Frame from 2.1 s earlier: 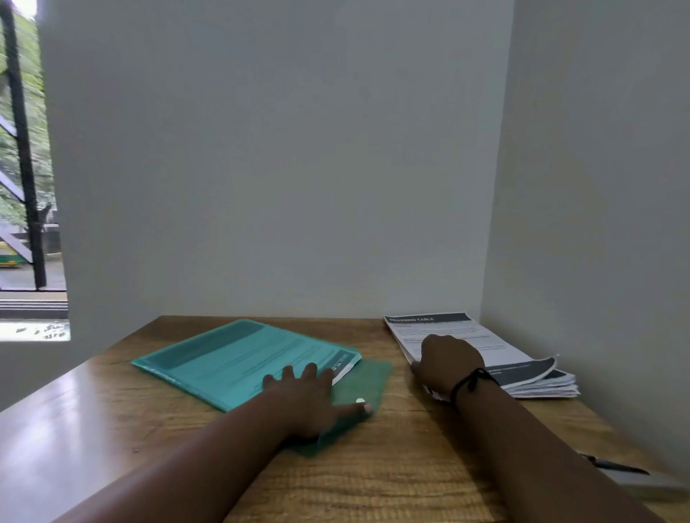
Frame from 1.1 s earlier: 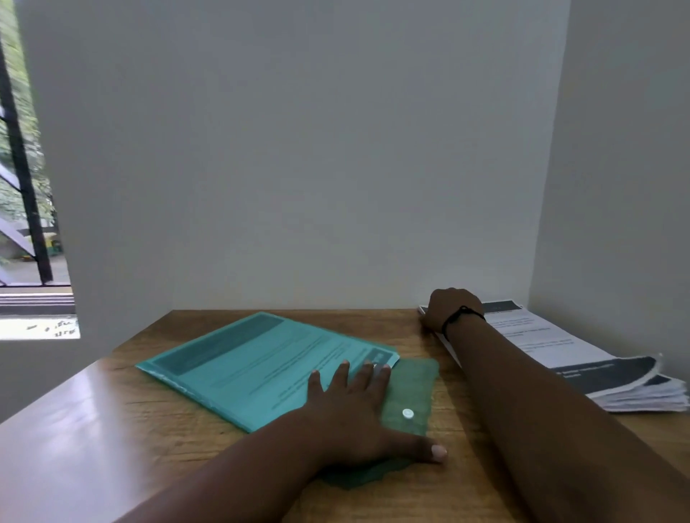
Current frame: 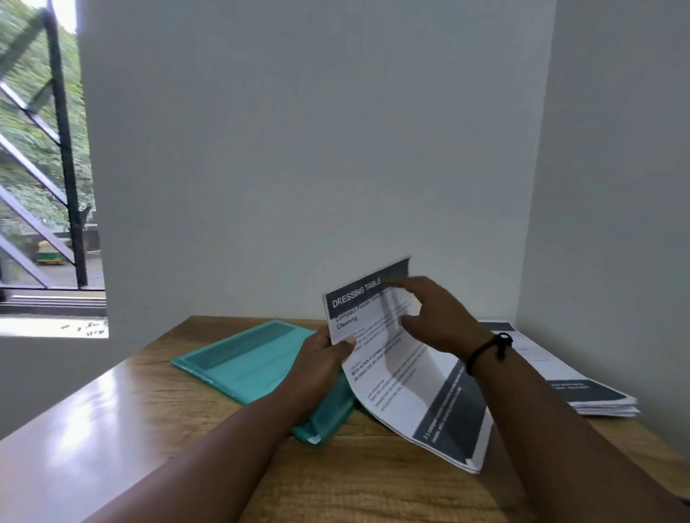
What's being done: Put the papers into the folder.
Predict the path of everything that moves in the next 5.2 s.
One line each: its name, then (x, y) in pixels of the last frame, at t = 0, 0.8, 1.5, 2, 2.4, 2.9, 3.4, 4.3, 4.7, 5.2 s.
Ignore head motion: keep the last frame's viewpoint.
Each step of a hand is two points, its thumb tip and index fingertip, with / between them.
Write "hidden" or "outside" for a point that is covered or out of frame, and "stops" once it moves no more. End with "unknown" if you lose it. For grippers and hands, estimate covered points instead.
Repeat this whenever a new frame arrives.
teal plastic snap folder: (270, 367) (266, 370) (254, 366) hidden hidden hidden hidden (311, 374) (302, 368) (308, 374)
"Dressing Table" paper packet: (410, 372) (443, 287) (368, 353) hidden hidden hidden hidden (440, 494) (377, 425) (392, 388)
left hand: (354, 341)/(364, 335) (326, 364)/(337, 356) (361, 416)/(331, 371) unknown
right hand: (402, 318)/(386, 274) (479, 250)/(479, 230) (450, 350)/(421, 329) unknown

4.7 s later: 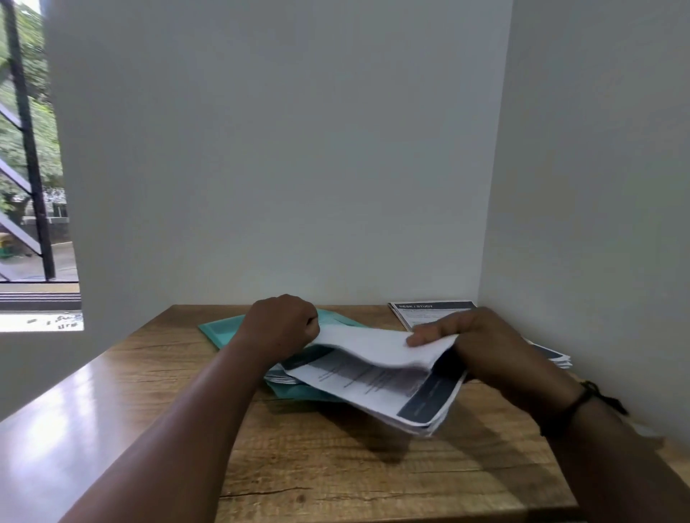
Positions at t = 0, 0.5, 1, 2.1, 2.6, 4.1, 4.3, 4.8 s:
"Dressing Table" paper packet: (372, 369) (383, 343) (356, 376) (344, 364) (325, 367) (286, 351) stops
"Desk / Study" paper packet: (447, 318) (447, 318) (447, 318) (447, 318) (447, 318) (467, 318) (460, 314) (459, 300)
left hand: (311, 312)/(307, 323) (313, 320)/(312, 327) (309, 304)/(309, 311) (323, 324)/(319, 334) (333, 322)/(326, 332) (378, 369)/(354, 345) (378, 366)/(364, 348) (371, 362)/(364, 355)
right hand: (436, 348)/(409, 346) (443, 350)/(428, 344) (385, 359)/(377, 307) (398, 362)/(393, 351) (353, 345)/(363, 337) (459, 293)/(457, 301) (442, 277)/(435, 283) (395, 354)/(429, 357)

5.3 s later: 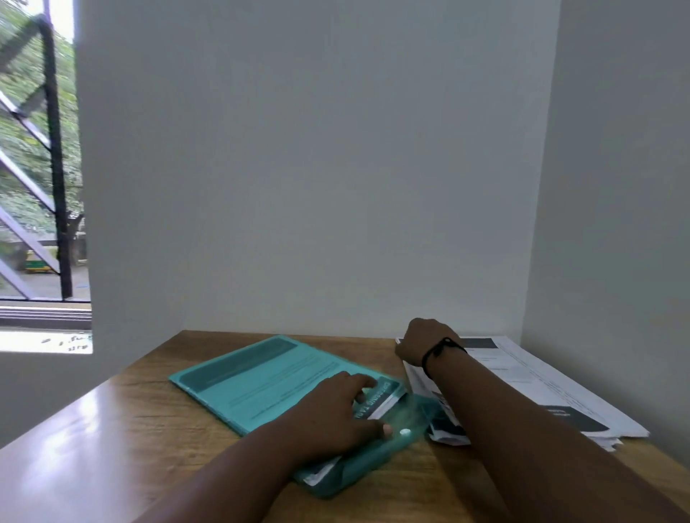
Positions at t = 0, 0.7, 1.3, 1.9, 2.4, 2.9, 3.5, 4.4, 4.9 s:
teal plastic snap folder: (291, 390) (280, 387) (264, 388) (242, 388) (289, 397) (282, 405) (267, 396) stops
"Desk / Study" paper packet: (496, 386) (458, 394) (395, 409) (384, 434) (481, 196) (356, 350) (369, 385) (474, 496) (509, 522)
left hand: (394, 425)/(378, 373) (373, 399)/(349, 350) (344, 353)/(358, 355) (348, 342)/(362, 343) (333, 407)/(353, 406) (364, 458)/(344, 421) (339, 420)/(334, 413) (333, 432)/(308, 421) (324, 407)/(309, 406)
right hand: (404, 342)/(412, 344) (418, 317)/(421, 318) (351, 388)/(329, 388) (419, 349)/(400, 349) (539, 276)/(522, 264) (421, 377)/(412, 361) (434, 411)/(409, 392) (543, 492)/(511, 476) (581, 516)/(543, 479)

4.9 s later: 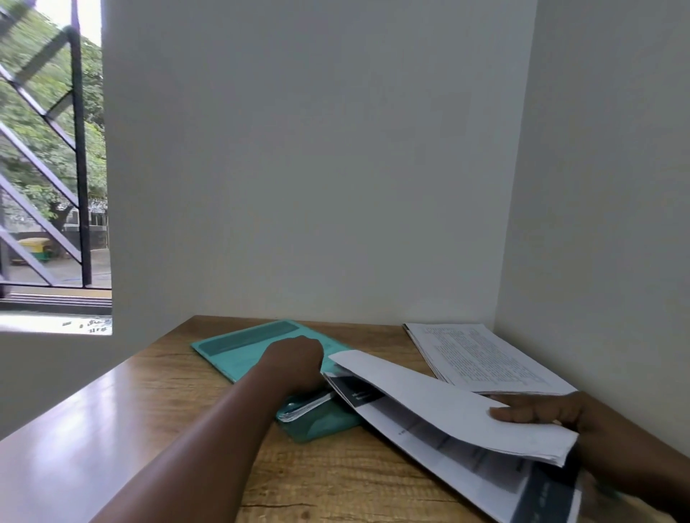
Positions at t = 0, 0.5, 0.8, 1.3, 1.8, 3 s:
teal plastic snap folder: (282, 361) (299, 359) (305, 365) (312, 359) (312, 367) (301, 363)
"Desk / Study" paper packet: (453, 426) (442, 420) (383, 389) (373, 357) (378, 397) (347, 392)
left hand: (324, 372)/(311, 371) (321, 324)/(316, 334) (339, 322)/(332, 328) (326, 305)/(324, 310) (363, 377)/(352, 339) (356, 352)/(339, 363)
right hand: (502, 426)/(483, 409) (496, 428)/(470, 409) (445, 396)/(423, 386) (418, 347)/(407, 338) (426, 393)/(417, 386) (383, 372)/(384, 364)

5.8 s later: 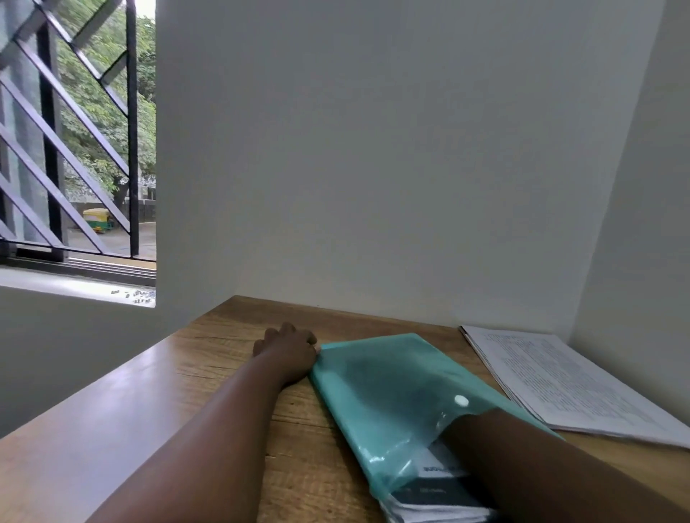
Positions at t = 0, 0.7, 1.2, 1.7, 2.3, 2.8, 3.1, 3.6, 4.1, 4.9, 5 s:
teal plastic snap folder: hidden hidden hidden (412, 389) (402, 373) (392, 374) (393, 376) (388, 374) (387, 374) (381, 366) (379, 362)
white paper packet with dense text: (561, 383) (561, 383) (561, 383) (561, 383) (555, 380) (578, 396) (598, 430) (578, 435) (592, 432) (650, 222) (583, 225)

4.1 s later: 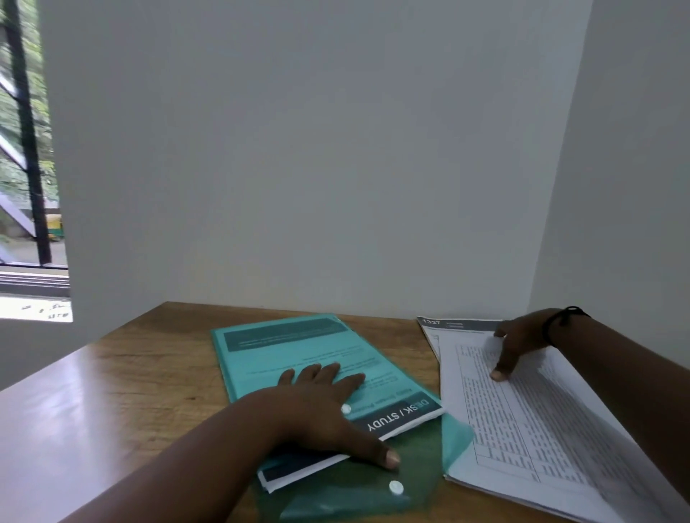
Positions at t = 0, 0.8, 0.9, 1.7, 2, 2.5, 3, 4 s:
teal plastic snap folder: (318, 383) (310, 375) (307, 370) (293, 379) (296, 383) (309, 385) (327, 379) (321, 389)
white paper packet with dense text: (544, 421) (584, 192) (515, 200) (505, 480) (494, 521) outside outside (420, 455)
left hand: (390, 461)/(363, 369) (395, 426)/(351, 352) (392, 400)/(342, 332) (327, 419)/(334, 377) (330, 412)/(322, 399) (344, 403)/(323, 407) (334, 328)/(327, 336) (370, 339)/(361, 346)
right hand: (494, 384)/(496, 366) (668, 106)/(673, 100) (642, 154)/(642, 158) outside outside outside outside (525, 476)/(507, 425)

